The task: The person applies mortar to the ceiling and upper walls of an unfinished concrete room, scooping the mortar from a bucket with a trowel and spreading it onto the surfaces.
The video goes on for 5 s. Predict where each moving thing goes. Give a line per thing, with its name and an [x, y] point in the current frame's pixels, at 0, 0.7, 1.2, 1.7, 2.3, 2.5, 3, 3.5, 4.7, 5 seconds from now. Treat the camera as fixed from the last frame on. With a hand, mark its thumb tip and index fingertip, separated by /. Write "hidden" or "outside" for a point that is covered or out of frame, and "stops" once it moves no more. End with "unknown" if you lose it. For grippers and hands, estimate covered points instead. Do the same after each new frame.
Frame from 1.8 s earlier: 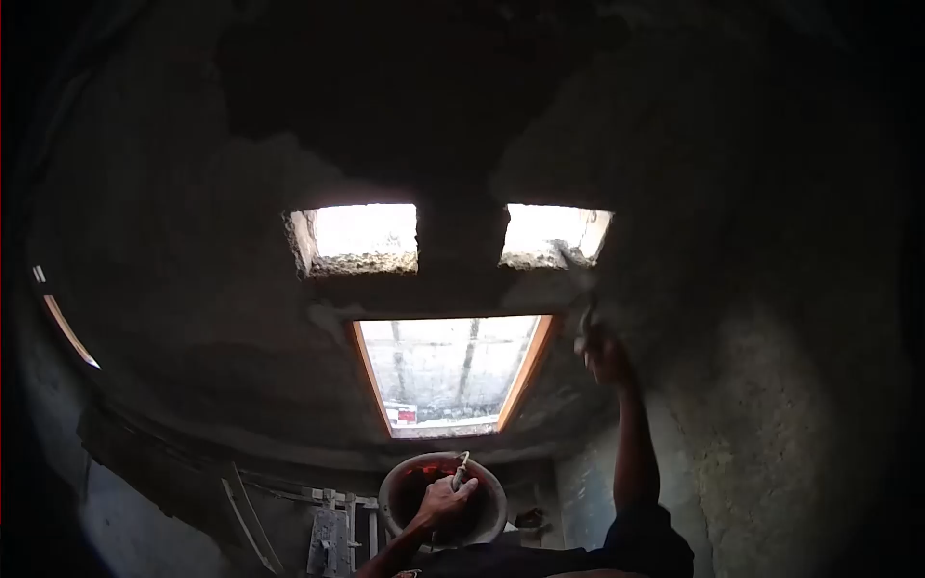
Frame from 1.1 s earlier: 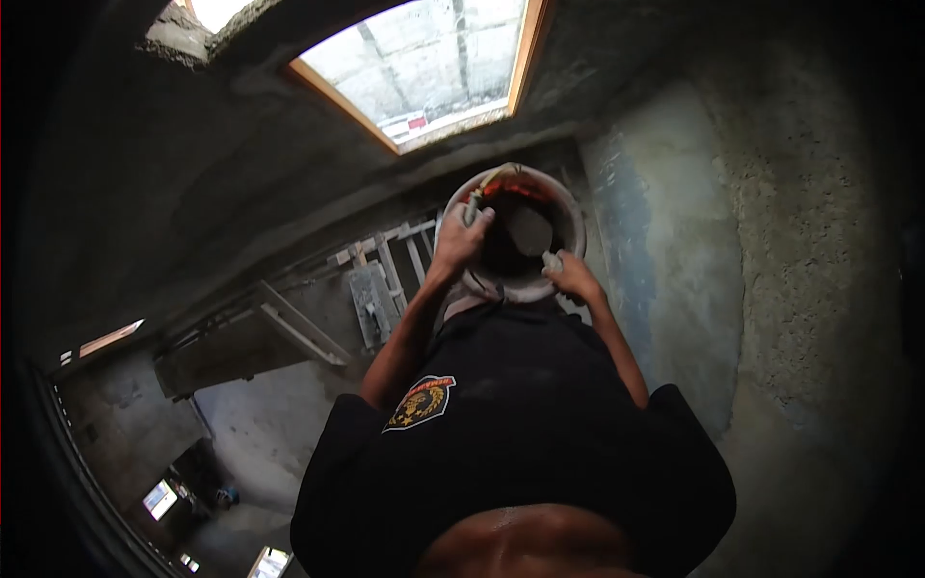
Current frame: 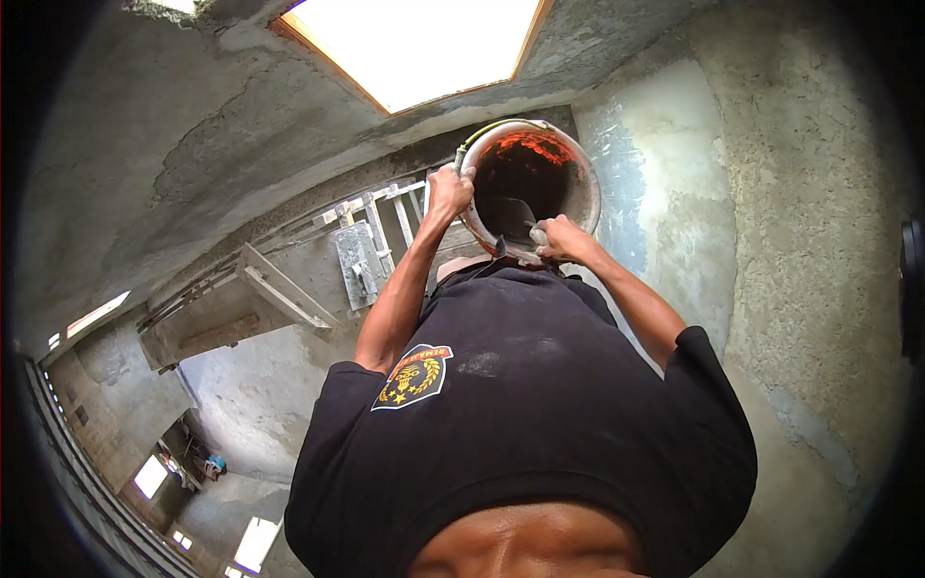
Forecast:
mortar-stained orange bucket: [528, 191] [518, 194] [499, 200] [450, 197] [443, 212] [442, 207] [443, 202] [493, 191] [527, 200] [527, 203]
pointed mason's trowel: [519, 223] [533, 208] outside hidden hidden hidden outside [533, 216] [517, 209] [546, 217]
left hand: [473, 170]/[462, 175] [456, 181]/[442, 194] [521, 168]/[507, 161] [493, 170]/[474, 180] [466, 179]/[452, 189] [458, 181]/[445, 192] [477, 166]/[462, 183] [514, 172]/[506, 175] [477, 184]/[469, 182] [477, 181]/[469, 181]
right hand: [542, 250]/[545, 234] [572, 252]/[572, 246] [636, 25]/[612, 15] unknown

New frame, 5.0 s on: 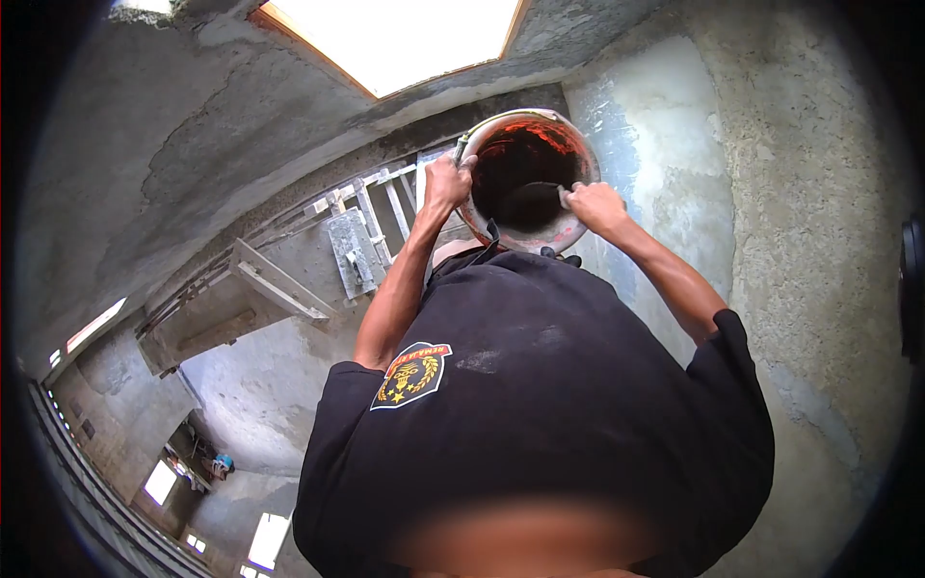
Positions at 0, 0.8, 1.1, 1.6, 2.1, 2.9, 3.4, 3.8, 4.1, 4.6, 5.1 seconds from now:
mortar-stained orange bucket: [528, 181] [535, 179] [538, 179] [534, 180] [534, 178] [518, 176] [502, 176] [450, 165] [444, 177] [456, 173] [446, 158]
pointed mason's trowel: [546, 194] [537, 220] [536, 213] [546, 201] [527, 210] [535, 184] outside hidden hidden hidden outside
left hand: [474, 159]/[464, 160] [484, 154]/[474, 157] [484, 157]/[471, 162] [476, 157]/[463, 167] [477, 159]/[462, 168] [455, 163]/[437, 172] [526, 149]/[509, 146] [488, 140]/[469, 151] [470, 136]/[451, 152] [474, 146]/[454, 171] [485, 126]/[470, 141]
right hand: [577, 201]/[579, 202] [540, 243]/[546, 231] [539, 234]/[543, 217] [569, 234]/[578, 224] [553, 236]/[558, 220] [570, 228]/[574, 208] [671, 20]/[642, 11] unknown

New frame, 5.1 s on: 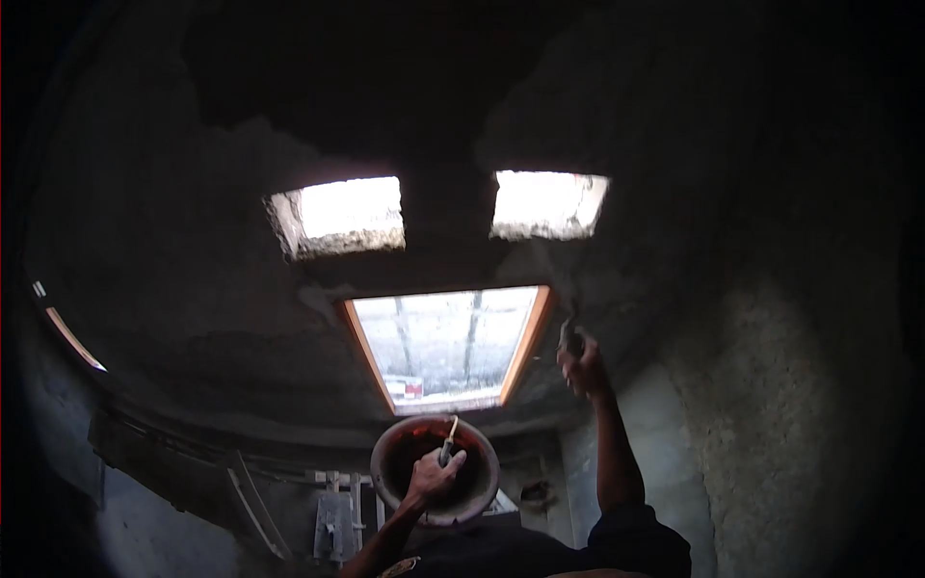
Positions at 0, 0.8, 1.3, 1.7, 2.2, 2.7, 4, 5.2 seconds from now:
mortar-stained orange bucket: [435, 470] [480, 493] [497, 498] [500, 500] [495, 499] [489, 495] [432, 485] [457, 473]
pointed mason's trowel: [569, 309] [506, 503] [515, 515] [501, 528] [502, 519] [501, 494] [860, 147] [539, 466]
left hand: [464, 455]/[453, 463] [433, 472]/[426, 481] [457, 481]/[448, 487] [464, 482]/[454, 487] [449, 485]/[437, 490] [442, 482]/[428, 492] [452, 464]/[442, 470] [484, 460]/[475, 464]
right hand: [561, 351]/[564, 348] [501, 524]/[515, 526] [522, 532]/[527, 530] [504, 545]/[513, 540] [532, 548]/[530, 540] [519, 535]/[516, 527] [811, 80]/[850, 114] [545, 501]/[562, 491]

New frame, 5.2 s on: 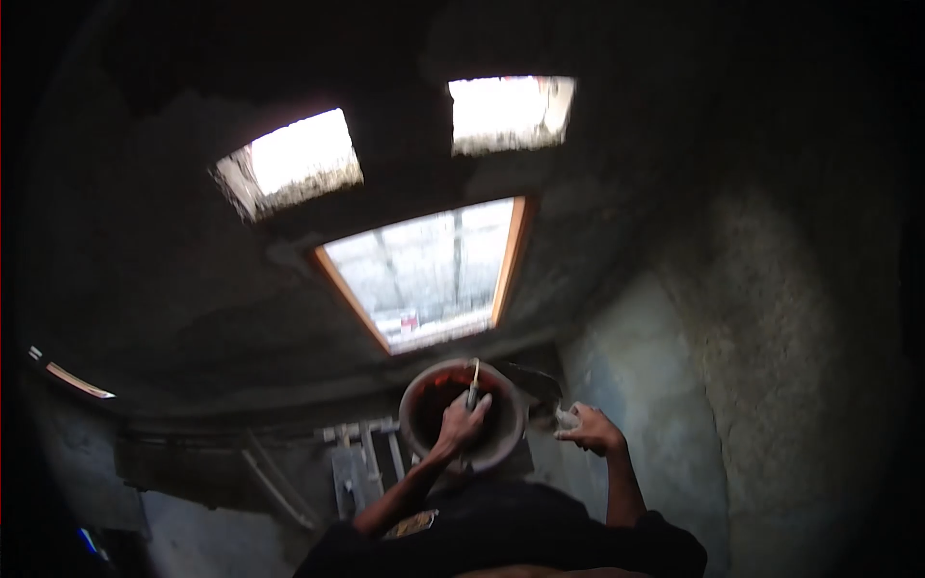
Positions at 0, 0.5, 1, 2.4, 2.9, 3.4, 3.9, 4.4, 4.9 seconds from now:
mortar-stained orange bucket: [462, 416] [472, 416] [484, 421] [473, 426] [491, 427] [485, 436] [484, 435] [468, 432] [464, 412]
pointed mason's trowel: [546, 396] [504, 422] [512, 432] [479, 459] [528, 448] [503, 443] [491, 425] [518, 283] [746, 37]
left hand: [488, 398]/[480, 403] [439, 404]/[436, 410] [441, 424]/[428, 443] [449, 417]/[450, 434] [439, 430]/[438, 444] [429, 442]/[429, 461] [427, 439]/[425, 448] [492, 405]/[482, 414] [486, 386]/[475, 391]
right hand: [557, 435]/[573, 421] [512, 461]/[524, 443] [520, 454]/[534, 442] [500, 471]/[497, 463] [557, 469]/[557, 464] [535, 477]/[531, 471] [517, 462]/[515, 463] [541, 331]/[514, 324] [730, 26]/[753, 35]

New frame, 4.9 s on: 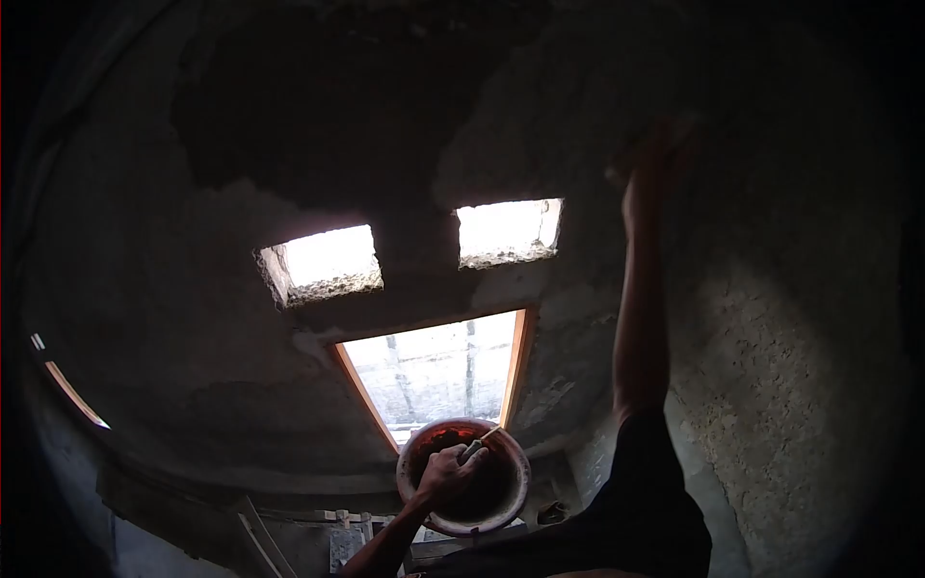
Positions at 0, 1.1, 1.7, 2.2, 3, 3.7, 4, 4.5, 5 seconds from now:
mortar-stained orange bucket: [464, 477] [453, 478] [482, 495] [494, 500] [512, 517] stops
pointed mason's trowel: [672, 130] [542, 213] [540, 496] [515, 525] [549, 526] [521, 545] [518, 550] [536, 508] [540, 541]
left hand: [485, 453]/[475, 461] [479, 454]/[468, 465] [514, 483]/[506, 488] [489, 486]/[487, 498] [471, 510]/[465, 510] [474, 508]/[468, 507] [471, 510]/[465, 509] [482, 505]/[476, 503] [474, 510]/[468, 509]
right hand: [654, 127]/[682, 125] [519, 255]/[528, 245] [541, 527]/[545, 524] [520, 547]/[529, 552] [544, 541]/[553, 539] [533, 559]/[540, 556] [542, 560]/[541, 562] [545, 525]/[545, 510] [531, 568]/[539, 566]

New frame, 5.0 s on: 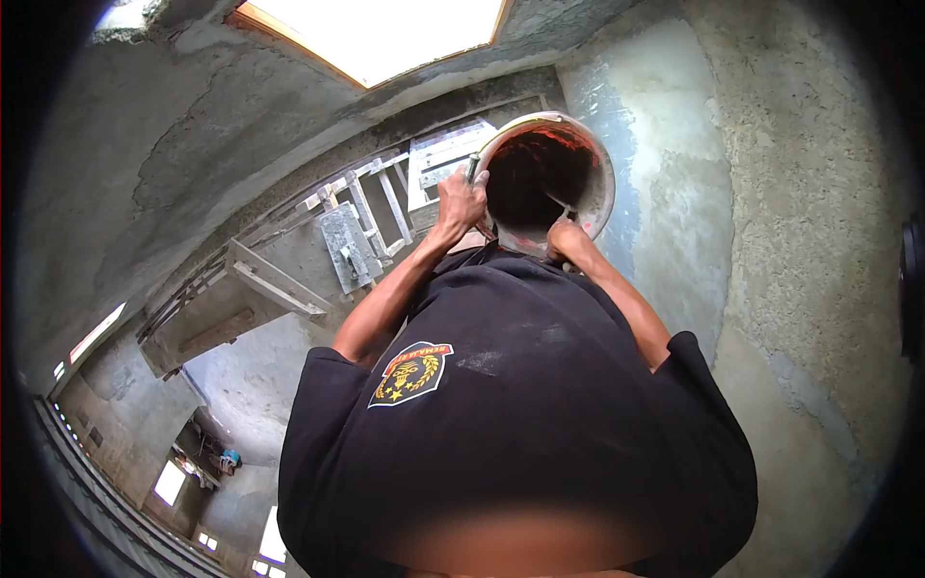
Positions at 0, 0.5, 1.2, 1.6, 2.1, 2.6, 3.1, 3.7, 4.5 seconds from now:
mortar-stained orange bucket: [543, 184] [544, 182] [546, 182] [550, 185] [545, 181] [535, 180] [527, 173] hidden hidden
pointed mason's trowel: [559, 204] [548, 166] [572, 200] [568, 205] [538, 216] [545, 217] [550, 177] hidden hidden
left hand: [484, 174]/[475, 171] [488, 170]/[478, 171] [493, 170]/[484, 171] [499, 170]/[488, 167] [491, 169]/[478, 168] [474, 171]/[461, 181] [463, 166]/[438, 161] [553, 145]/[525, 155] [524, 70]/[513, 71]
right hand: [551, 241]/[557, 238] [566, 206]/[573, 187] [565, 224]/[583, 239] [560, 227]/[570, 229] [549, 222]/[572, 236] [584, 252]/[584, 252] [581, 232]/[572, 233] unknown

